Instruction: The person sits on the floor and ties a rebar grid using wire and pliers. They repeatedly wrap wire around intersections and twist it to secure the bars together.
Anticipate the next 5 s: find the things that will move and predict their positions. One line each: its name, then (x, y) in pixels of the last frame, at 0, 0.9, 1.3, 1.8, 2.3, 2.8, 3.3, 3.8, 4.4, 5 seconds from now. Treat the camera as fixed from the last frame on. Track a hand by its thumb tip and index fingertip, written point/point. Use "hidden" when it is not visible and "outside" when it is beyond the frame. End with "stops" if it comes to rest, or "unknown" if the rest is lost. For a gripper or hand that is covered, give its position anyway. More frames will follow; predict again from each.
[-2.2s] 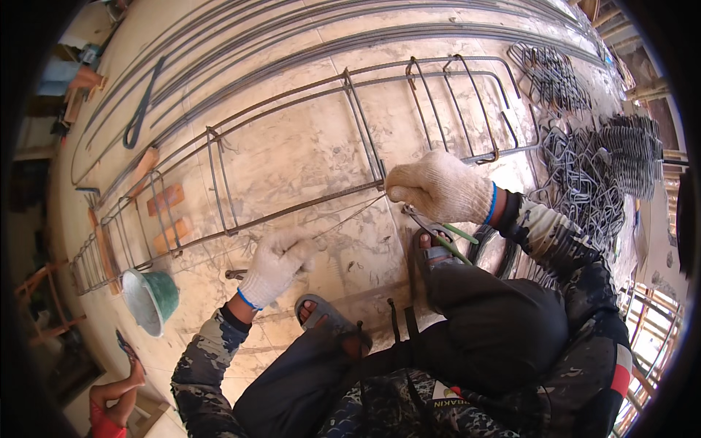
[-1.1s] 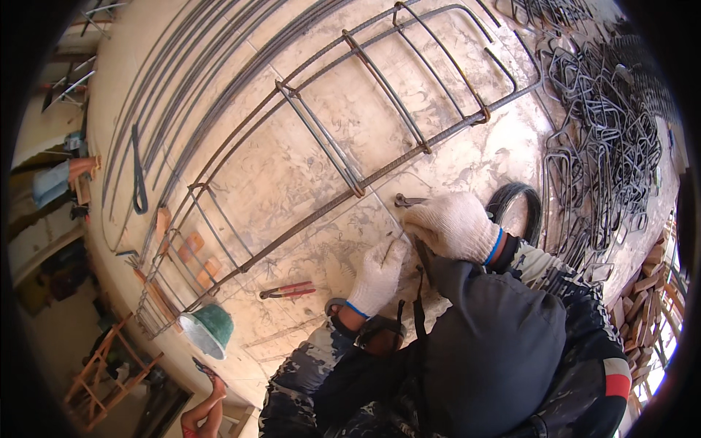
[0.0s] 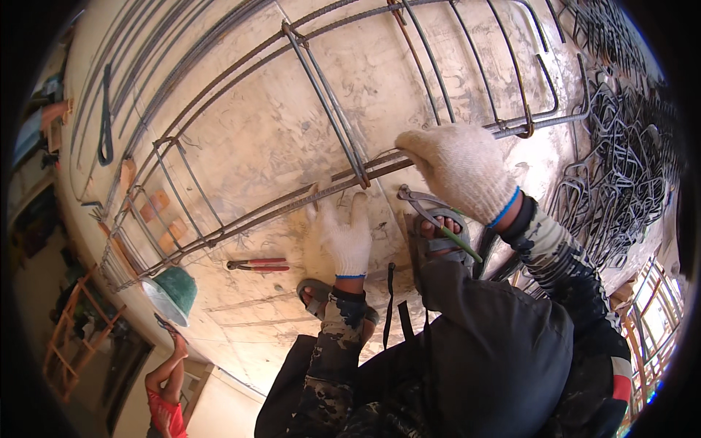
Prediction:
short piece of tie wire: (320, 199) (355, 197) (359, 204) (369, 195) (356, 165) (355, 157) (356, 171) (347, 180) (358, 187) hidden
left hand: (352, 194)/(325, 181) (354, 216)/(361, 205) (364, 215)/(369, 215) (340, 201)/(341, 199) (327, 150)/(327, 146) (348, 146)/(348, 150) (331, 152)/(330, 154) (335, 180)/(326, 174) (348, 189)/(334, 192) (344, 178)/(340, 185)
right hand: (415, 156)/(410, 147) (359, 227)/(361, 218) (372, 249)/(378, 242) (404, 204)/(401, 199) (377, 161)/(382, 160) (354, 160)/(360, 160) (360, 171)/(370, 168) (354, 189)/(349, 168) (378, 194)/(372, 185) (349, 198)/(338, 189)

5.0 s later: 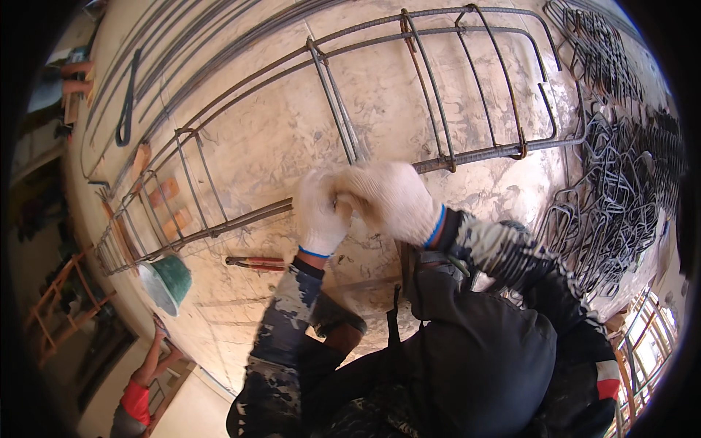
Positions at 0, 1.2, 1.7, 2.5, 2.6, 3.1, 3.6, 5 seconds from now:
green-handled pliers: (449, 224) (449, 224) (449, 224) (449, 224) (449, 224) (449, 224) (449, 224) (372, 227)
left hand: (347, 184)/(343, 190) (337, 201)/(327, 197) (344, 172)/(345, 167) (335, 182)/(334, 176) (335, 192)/(334, 185) (354, 225)/(358, 218) (359, 209)/(344, 188) (344, 261)/(338, 258)
right hand: (349, 201)/(340, 191) (350, 201)/(351, 213) (357, 210)/(361, 209) (363, 209)/(373, 204) (362, 203)/(372, 200) (343, 187)/(344, 182) (423, 195)/(434, 195) (372, 257)/(366, 252)

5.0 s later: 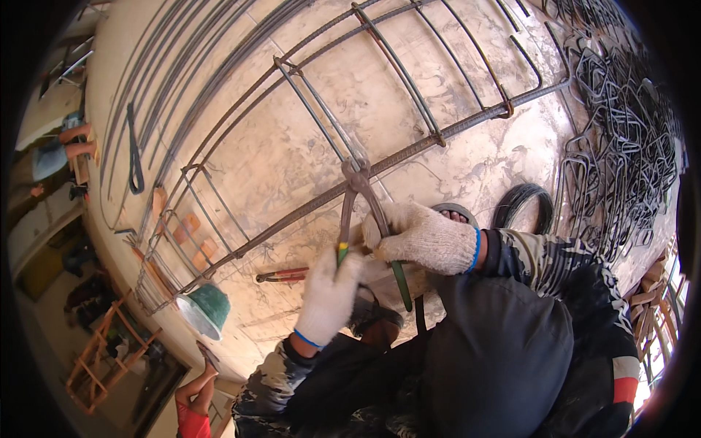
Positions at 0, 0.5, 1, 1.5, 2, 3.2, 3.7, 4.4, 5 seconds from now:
green-handled pliers: (365, 219) (347, 232) (336, 230) (328, 230) (325, 232) (302, 243) (278, 244) (300, 237) (310, 258)
left hand: (358, 258)/(354, 255) (301, 249)/(300, 234) (302, 232)/(301, 222) (331, 271)/(303, 232) (321, 265)/(320, 256) (337, 245)/(316, 218) (267, 221)/(277, 217) (292, 256)/(272, 235) (308, 268)/(309, 266)
right hand: (380, 248)/(376, 245) (358, 256)/(351, 270) (338, 239)/(324, 250) (328, 233)/(312, 242) (345, 274)/(349, 255) (318, 255)/(296, 230) (298, 238)/(296, 208) (324, 241)/(287, 211) (309, 248)/(298, 235)

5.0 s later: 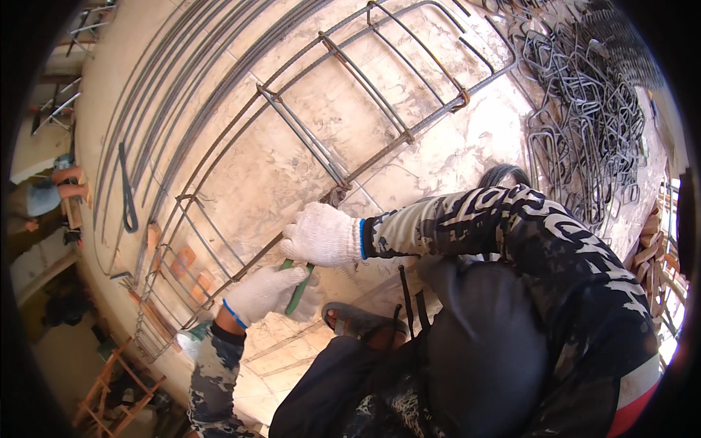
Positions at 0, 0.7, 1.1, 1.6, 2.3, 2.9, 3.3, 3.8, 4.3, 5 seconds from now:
green-handled pliers: (307, 258) (300, 259) (314, 225) (319, 227) (311, 221) (314, 222) (321, 220) (317, 226) (319, 222) (342, 245)
left hand: (306, 270)/(306, 272) (294, 295)/(288, 286) (295, 277)/(271, 239) (307, 298)/(301, 275) (300, 281)/(278, 279) (300, 280)/(282, 271) (312, 287)/(300, 280) (319, 292)/(307, 287) (308, 281)/(296, 270) (321, 291)/(300, 277)
right hand: (305, 255)/(294, 243) (299, 254)/(295, 247) (287, 247)/(288, 241) (296, 267)/(297, 261) (293, 272)/(286, 260) (298, 269)/(295, 261) (302, 272)/(299, 264) (306, 276)/(300, 269) (296, 269)/(295, 260) (321, 286)/(315, 277)

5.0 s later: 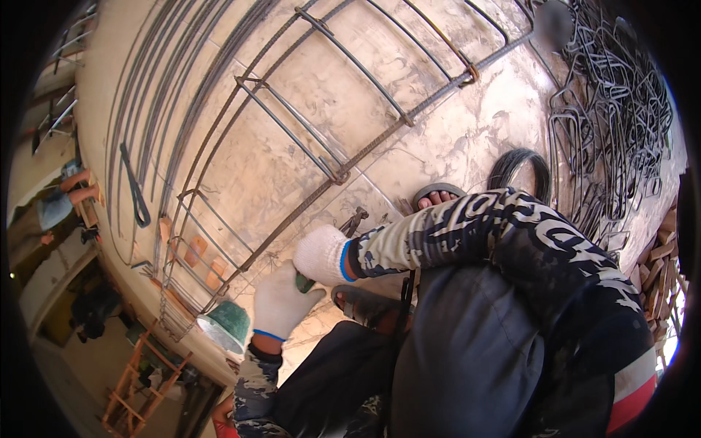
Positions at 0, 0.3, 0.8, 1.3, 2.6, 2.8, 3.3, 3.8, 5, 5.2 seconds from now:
green-handled pliers: (344, 232) (329, 280) (348, 258) (332, 297) (431, 163) (416, 120) (310, 40) (267, 13) (244, 29) (251, 25)
left hand: (322, 284)/(301, 270) (328, 296)/(319, 271) (363, 285)/(332, 259) (319, 286)/(315, 284) (302, 160)/(280, 152) (298, 116)/(274, 122) (324, 106)/(331, 101) (344, 97)/(325, 96) (344, 91)/(315, 92) (342, 90)/(314, 92)
right hand: (324, 275)/(317, 266) (344, 281)/(342, 270) (340, 189)/(347, 238) (319, 258)/(337, 282) (458, 218)/(438, 192) (466, 172)/(440, 157) (366, 71)/(329, 68) outside (226, 1)/(210, 21) outside/(222, 8)

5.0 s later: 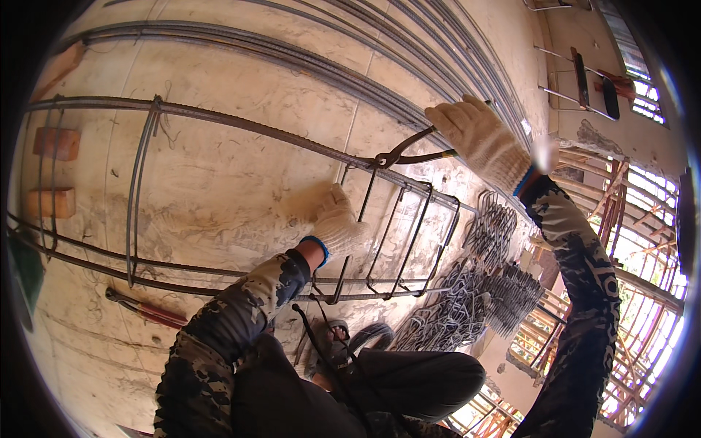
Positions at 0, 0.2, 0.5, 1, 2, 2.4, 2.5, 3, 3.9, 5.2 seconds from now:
green-handled pliers: (419, 148) (417, 146) (417, 146) (419, 150) (448, 148) (430, 122) (424, 120) (414, 129) (395, 148) (412, 144)
left hand: (361, 229)/(329, 186) (361, 228)/(329, 185) (361, 226)/(329, 183) (367, 223)/(329, 182) (455, 177)/(433, 174) (432, 152)/(426, 140) (427, 155)/(420, 141) (435, 137)/(422, 124) (425, 143)/(417, 129) (446, 128)/(438, 139)
right hand: (451, 131)/(433, 112) (456, 135)/(440, 117) (456, 146)/(451, 134) (457, 148)/(455, 140) (461, 136)/(495, 105) (471, 99)/(482, 100) (465, 87)/(480, 97) (483, 87)/(480, 97) (443, 91)/(457, 76) (510, 90)/(475, 66)

